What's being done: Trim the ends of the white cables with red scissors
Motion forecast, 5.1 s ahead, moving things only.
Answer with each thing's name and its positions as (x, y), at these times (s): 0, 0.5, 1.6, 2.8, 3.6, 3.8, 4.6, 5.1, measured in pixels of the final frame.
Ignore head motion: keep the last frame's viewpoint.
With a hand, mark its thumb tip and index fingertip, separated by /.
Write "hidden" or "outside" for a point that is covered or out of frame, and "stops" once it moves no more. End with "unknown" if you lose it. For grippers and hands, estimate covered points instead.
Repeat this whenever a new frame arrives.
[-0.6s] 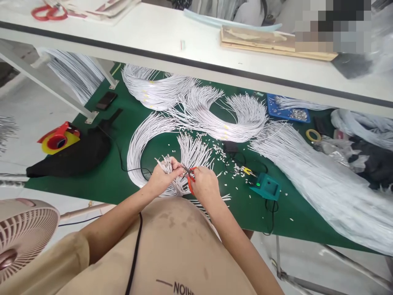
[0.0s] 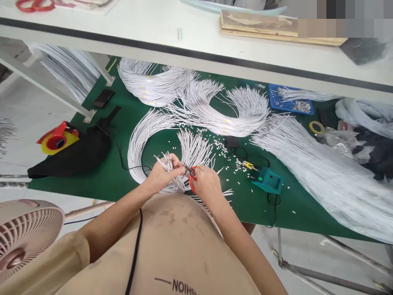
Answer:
red scissors: (192, 175) (203, 171) (204, 168) (210, 159) (193, 168) (194, 168) (203, 166) (204, 164)
small bunch of white cables: (172, 170) (175, 170) (180, 170) (178, 166) stops
left hand: (185, 169)/(175, 168) (188, 170)/(179, 167) (194, 172)/(184, 169) (188, 163)/(187, 156) (189, 164)/(185, 161) (188, 164)/(184, 160) (189, 165)/(186, 162) (187, 164)/(180, 157)
right hand: (190, 174)/(194, 177) (192, 165)/(188, 165) (192, 164)/(187, 166) (198, 153)/(193, 156) (191, 167)/(194, 169) (193, 168)/(195, 170) (192, 161)/(188, 160) (195, 155)/(190, 158)

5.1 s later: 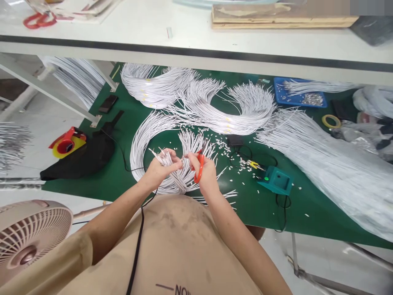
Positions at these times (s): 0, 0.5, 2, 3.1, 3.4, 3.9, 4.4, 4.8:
red scissors: (200, 163) (203, 161) (190, 165) (199, 157) (198, 158) (196, 161) (199, 163) (196, 167)
left hand: (182, 164)/(175, 156) (181, 163)/(180, 160) (179, 159)/(180, 159) (182, 161)/(182, 160) (181, 161)/(182, 154) (182, 160)/(179, 152) stops
right hand: (189, 154)/(186, 157) (198, 152)/(195, 149) (189, 164)/(189, 165) (186, 153)/(183, 153) (184, 156)/(181, 157) (185, 156)/(181, 156) (190, 156)/(187, 157) (188, 159)/(184, 160)

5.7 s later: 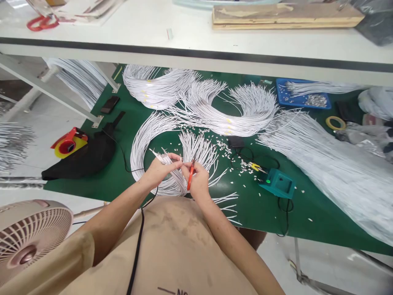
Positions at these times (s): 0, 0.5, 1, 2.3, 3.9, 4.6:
red scissors: (192, 172) (198, 162) (191, 170) (197, 164) (224, 190) (207, 174)
left hand: (182, 162)/(180, 159) (184, 165)/(179, 161) (182, 165)/(175, 161) (183, 166)/(177, 161) (185, 171)/(183, 163) (188, 170)/(184, 164)
right hand: (184, 166)/(183, 166) (183, 159)/(182, 160) (188, 170)/(190, 171) (185, 159)/(182, 161) (219, 184)/(219, 188) (207, 172)/(207, 176)

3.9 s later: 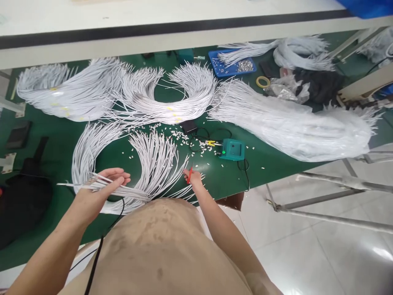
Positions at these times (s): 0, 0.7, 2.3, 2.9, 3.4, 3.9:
red scissors: (190, 175) (169, 166) (150, 171) (129, 169) (121, 185) (125, 187)
small bunch of white cables: (111, 188) (114, 183) (130, 174) (93, 193) (76, 205) (79, 202)
left hand: (123, 179)/(122, 171) (126, 176)/(125, 170) (139, 164)/(141, 163) (104, 182)/(106, 177) (90, 194)/(96, 186) (95, 191)/(98, 187)
right hand: (183, 171)/(184, 175) (168, 165)/(170, 169) (139, 171)/(141, 171) (108, 168)/(110, 171) (108, 186)/(117, 185) (121, 186)/(130, 187)

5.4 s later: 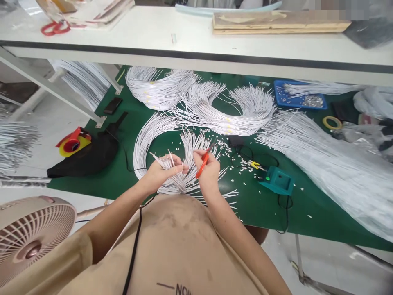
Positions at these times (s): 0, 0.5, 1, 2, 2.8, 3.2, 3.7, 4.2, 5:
red scissors: (203, 161) (194, 153) (196, 156) (188, 165) (196, 165) (199, 159) (196, 161) (198, 162) (183, 163)
left hand: (184, 166)/(181, 165) (188, 172)/(185, 159) (181, 161)/(179, 160) (177, 158)/(178, 159) (180, 161)/(178, 158) (181, 162)/(180, 159) (179, 159)/(180, 159) (179, 160)/(181, 159) (180, 166)/(182, 156)
right hand: (195, 152)/(194, 154) (181, 149)/(179, 154) (180, 154)/(177, 155) (186, 164)/(190, 167) (187, 162)/(187, 164) (185, 153)/(182, 153) (183, 155)/(181, 155) (188, 153)/(184, 152) (176, 159)/(174, 162)

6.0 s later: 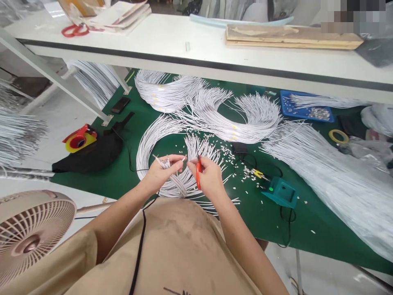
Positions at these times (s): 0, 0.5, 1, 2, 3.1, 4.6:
red scissors: (199, 170) (195, 171) (193, 173) (206, 169) (212, 166) (191, 166)
left hand: (183, 162)/(185, 159) (185, 164)/(184, 160) (187, 165)/(189, 167) (189, 167)/(186, 165) (187, 165)/(184, 161) (186, 166)/(185, 154)
right hand: (190, 163)/(190, 165) (190, 168)/(193, 168) (190, 169)/(194, 171) (195, 163)/(192, 164) (203, 155)/(200, 155) (184, 159)/(183, 160)

